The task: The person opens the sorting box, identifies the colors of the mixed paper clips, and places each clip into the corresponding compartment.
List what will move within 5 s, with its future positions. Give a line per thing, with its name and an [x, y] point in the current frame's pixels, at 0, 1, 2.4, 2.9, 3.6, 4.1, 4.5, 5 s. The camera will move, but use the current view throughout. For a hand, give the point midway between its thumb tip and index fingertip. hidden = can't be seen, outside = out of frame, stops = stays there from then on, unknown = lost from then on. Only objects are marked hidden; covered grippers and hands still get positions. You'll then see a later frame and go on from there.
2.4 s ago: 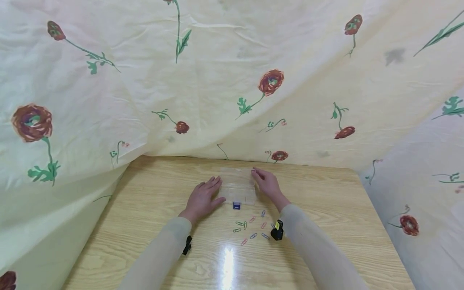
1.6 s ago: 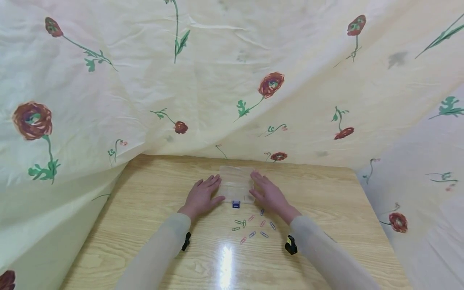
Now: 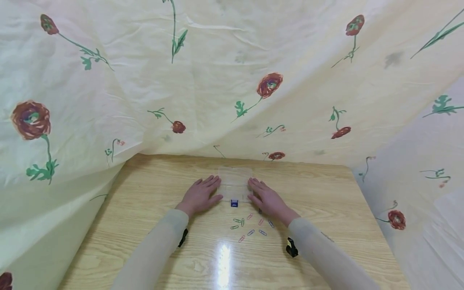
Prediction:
blue paper clip: [260, 217] [260, 217] [259, 211] [260, 212] [260, 212] [253, 190] [248, 183] [246, 190]
right hand: [256, 189] [268, 204] [266, 211] [268, 213] [269, 212] [262, 190] [257, 184] [256, 184]

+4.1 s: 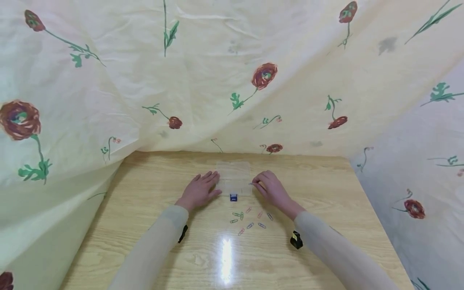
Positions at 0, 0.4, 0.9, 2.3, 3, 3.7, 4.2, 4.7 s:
blue paper clip: [270, 216] [270, 216] [270, 216] [270, 216] [269, 214] [267, 219] [253, 192] [244, 182]
right hand: [260, 183] [255, 177] [255, 178] [274, 206] [277, 215] [275, 219] [262, 194] [253, 182]

